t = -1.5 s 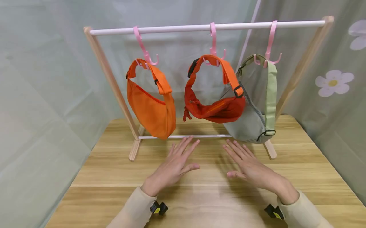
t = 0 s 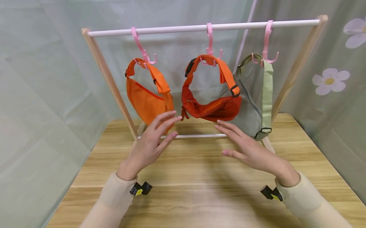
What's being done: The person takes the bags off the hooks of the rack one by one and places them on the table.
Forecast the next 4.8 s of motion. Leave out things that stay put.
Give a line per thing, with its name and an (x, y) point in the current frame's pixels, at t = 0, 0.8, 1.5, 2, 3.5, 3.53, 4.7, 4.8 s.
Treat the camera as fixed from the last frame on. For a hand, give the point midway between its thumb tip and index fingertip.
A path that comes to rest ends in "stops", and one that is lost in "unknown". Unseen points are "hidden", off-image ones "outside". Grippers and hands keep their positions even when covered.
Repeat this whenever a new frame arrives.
left hand: (172, 126) (155, 102) (147, 74) (145, 61) (135, 34) (135, 33) (140, 32) (140, 32)
right hand: (213, 140) (211, 133) (208, 123) (206, 120) (182, 101) (181, 100) (159, 85) (159, 84)

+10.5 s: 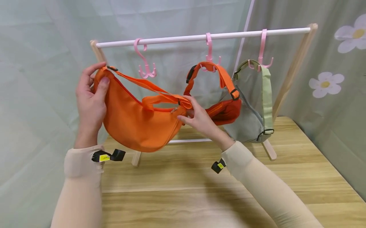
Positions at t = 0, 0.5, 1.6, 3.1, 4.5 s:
orange crescent shoulder bag: (141, 125) (140, 132) (136, 146) (132, 164) (135, 167)
left hand: (99, 70) (94, 88) (92, 117) (103, 134) (105, 145)
right hand: (172, 107) (176, 112) (163, 133) (154, 152) unknown

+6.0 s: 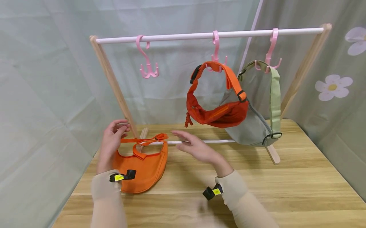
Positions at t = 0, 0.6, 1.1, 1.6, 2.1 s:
left hand: (119, 123) (142, 122) (154, 123) (161, 122) (163, 119)
right hand: (166, 139) (180, 131) (191, 125) (204, 117) (224, 100)

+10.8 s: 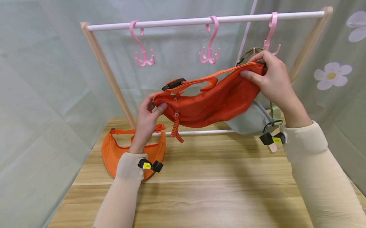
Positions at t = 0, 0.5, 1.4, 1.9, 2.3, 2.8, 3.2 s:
red-orange waist bag with zipper pull: (209, 106) (206, 113) (206, 123) (206, 126) (206, 130) (206, 135) (206, 140)
left hand: (158, 99) (156, 97) (158, 106) (160, 110) (163, 115) (166, 120) (167, 125)
right hand: (239, 68) (244, 86) (245, 101) (241, 105) (239, 108) (235, 115) (233, 120)

